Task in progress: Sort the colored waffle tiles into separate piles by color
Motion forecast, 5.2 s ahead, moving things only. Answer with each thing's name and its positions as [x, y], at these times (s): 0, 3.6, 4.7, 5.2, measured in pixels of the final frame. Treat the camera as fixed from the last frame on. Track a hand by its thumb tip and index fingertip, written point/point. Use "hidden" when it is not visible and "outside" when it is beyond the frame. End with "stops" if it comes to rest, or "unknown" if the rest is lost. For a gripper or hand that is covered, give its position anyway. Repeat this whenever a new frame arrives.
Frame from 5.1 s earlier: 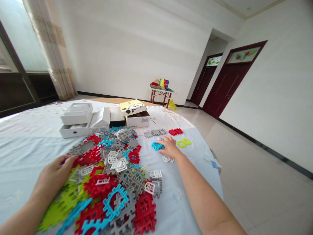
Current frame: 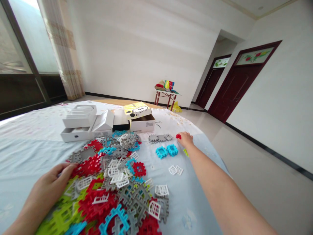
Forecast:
small red waffle tile: [139, 169] [186, 136] [188, 138] [188, 138]
small blue waffle tile: [131, 166] [131, 166] [161, 150] [160, 152]
right hand: [179, 139]/[179, 136] [187, 135]/[188, 131] [164, 157]/[158, 142] [166, 155]/[157, 145]

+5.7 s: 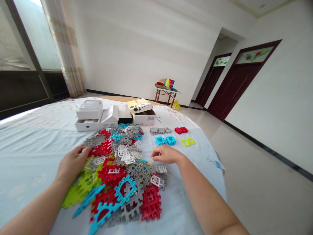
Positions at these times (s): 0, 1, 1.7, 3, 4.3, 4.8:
left hand: [90, 148]/[89, 151] [89, 148]/[88, 151] [90, 148]/[89, 151] [89, 149]/[88, 152] [149, 165]/[153, 156] [154, 160]/[155, 152]
right hand: [155, 159]/[152, 159] [148, 155]/[142, 153] [137, 161]/[133, 156] [144, 166]/[140, 159] [174, 140]/[172, 140] [176, 140]/[173, 139]

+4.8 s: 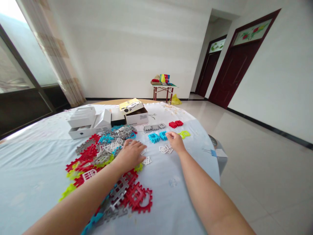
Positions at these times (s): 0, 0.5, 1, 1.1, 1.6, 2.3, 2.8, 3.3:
white window piece: [146, 161] [146, 161] [146, 161] [146, 161] [146, 159] [148, 146] [163, 149] [163, 149]
left hand: [145, 157]/[146, 150] [146, 161]/[149, 155] [166, 144]/[164, 136] [163, 143]/[162, 136] [148, 162]/[148, 161] [150, 146]/[148, 152] [150, 134]/[149, 133] [84, 141]/[83, 140]
right hand: [167, 135]/[166, 134] [174, 132]/[172, 132] [173, 134]/[171, 134] [173, 134]/[171, 134] [175, 134]/[173, 135] [175, 142]/[173, 143] [176, 142]/[174, 143] [176, 140]/[175, 141]

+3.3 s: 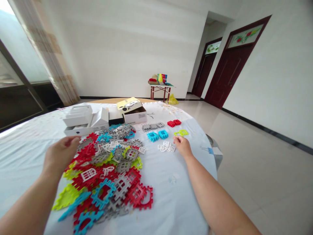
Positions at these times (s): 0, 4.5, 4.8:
left hand: [81, 140]/[80, 140] [74, 151]/[73, 152] [74, 151]/[74, 152]
right hand: [175, 138]/[173, 139] [178, 131]/[177, 130] [153, 142]/[151, 141]

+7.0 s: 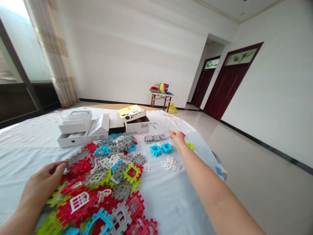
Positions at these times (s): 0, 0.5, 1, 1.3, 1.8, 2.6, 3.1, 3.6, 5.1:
small gray waffle tile: [139, 159] [139, 159] [139, 159] [139, 159] [139, 159] [143, 161] [152, 141] [157, 136] [150, 139]
left hand: [66, 165]/[66, 165] [66, 165]/[67, 165] [77, 159]/[79, 155] [131, 159]/[131, 157] [140, 159]/[138, 157] [148, 167]/[142, 158] [155, 147]/[154, 136] [162, 138]/[160, 128] [137, 141]/[133, 140]
right hand: [171, 133]/[170, 133] [172, 133]/[170, 131] [175, 146]/[172, 143] [181, 148]/[178, 146] [179, 149]/[175, 147] [180, 148]/[177, 146] [182, 146]/[179, 145] [182, 146]/[178, 145] [177, 152]/[173, 150]

